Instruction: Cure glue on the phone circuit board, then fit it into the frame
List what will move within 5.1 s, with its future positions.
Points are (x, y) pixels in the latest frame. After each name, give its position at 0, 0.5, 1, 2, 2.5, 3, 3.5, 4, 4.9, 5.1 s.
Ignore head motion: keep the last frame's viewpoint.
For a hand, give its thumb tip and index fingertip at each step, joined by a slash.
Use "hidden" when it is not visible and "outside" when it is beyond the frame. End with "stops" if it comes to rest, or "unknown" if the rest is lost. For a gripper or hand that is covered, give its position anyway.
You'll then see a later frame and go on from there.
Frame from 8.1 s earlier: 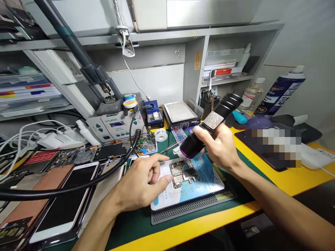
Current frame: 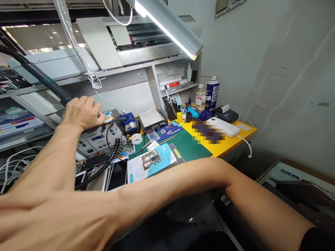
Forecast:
left hand: (105, 112)/(104, 104) (132, 109)/(132, 101) (126, 113)/(125, 105) unknown

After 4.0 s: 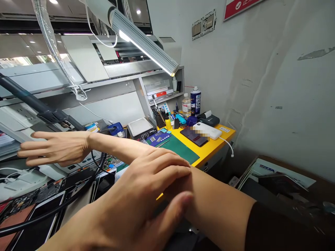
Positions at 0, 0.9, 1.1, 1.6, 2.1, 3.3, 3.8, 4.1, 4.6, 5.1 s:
left hand: (185, 195)/(200, 177) (190, 202)/(209, 202) (194, 204)/(217, 198) (192, 204)/(213, 204) (191, 205)/(213, 186) (210, 189)/(215, 191) (203, 188)/(220, 205) (202, 187)/(214, 205) (204, 184)/(218, 204) (213, 180)/(219, 178)

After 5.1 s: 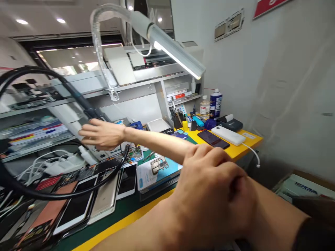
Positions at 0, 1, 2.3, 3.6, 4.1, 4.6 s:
phone circuit board: (159, 165) (159, 165) (151, 156) (152, 158) (155, 160) (149, 156)
left hand: (241, 182)/(247, 182) (153, 172)/(153, 156) (145, 166)/(140, 150) (144, 167)/(138, 150) (142, 166)/(145, 156) (142, 159)/(144, 162)

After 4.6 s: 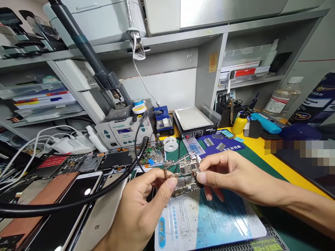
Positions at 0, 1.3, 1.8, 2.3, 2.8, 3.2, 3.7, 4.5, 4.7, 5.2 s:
phone circuit board: (183, 174) (184, 176) (183, 177) (186, 198) (184, 201) (187, 204) (187, 201) (195, 200) (198, 204) (201, 213)
left hand: (173, 183)/(175, 187) (174, 189)/(169, 210) (178, 198)/(176, 213) (190, 224)/(170, 170) (195, 220)/(178, 173) (196, 220)/(179, 175) (198, 213)/(182, 164) (191, 215)/(177, 178) (194, 219)/(178, 184) (199, 234)/(184, 198)
right hand: (197, 183)/(202, 186) (201, 193)/(208, 200) (199, 189)/(206, 200) (210, 193)/(216, 204) (200, 189)/(201, 202) (197, 185)/(200, 205) (202, 187)/(197, 197) (202, 182)/(190, 183) (203, 184)/(192, 185) (206, 189)/(193, 192)

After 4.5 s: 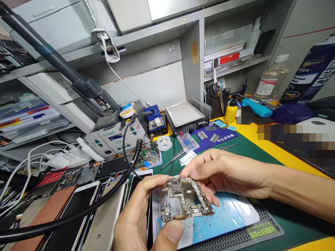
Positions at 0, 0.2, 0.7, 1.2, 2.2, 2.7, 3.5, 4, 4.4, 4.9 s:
phone circuit board: (185, 199) (188, 202) (191, 211) (196, 221) (189, 189) (186, 186) (187, 185) (187, 184) (188, 184) (187, 187)
left hand: (177, 217)/(166, 179) (179, 220)/(167, 185) (184, 236)/(172, 199) (175, 247)/(174, 200) (177, 204)/(169, 177) (174, 197)/(172, 183) (171, 194)/(175, 183) (171, 195)/(176, 186) (171, 194)/(177, 186) (175, 199)/(175, 177)
right hand: (191, 179)/(180, 182) (192, 181)/(182, 183) (195, 186)/(184, 190) (193, 191)/(184, 193) (190, 176)/(197, 188) (189, 174)/(190, 181) (195, 173)/(191, 181) (193, 178)/(189, 185) (191, 178)/(184, 185) (191, 179)/(185, 184)

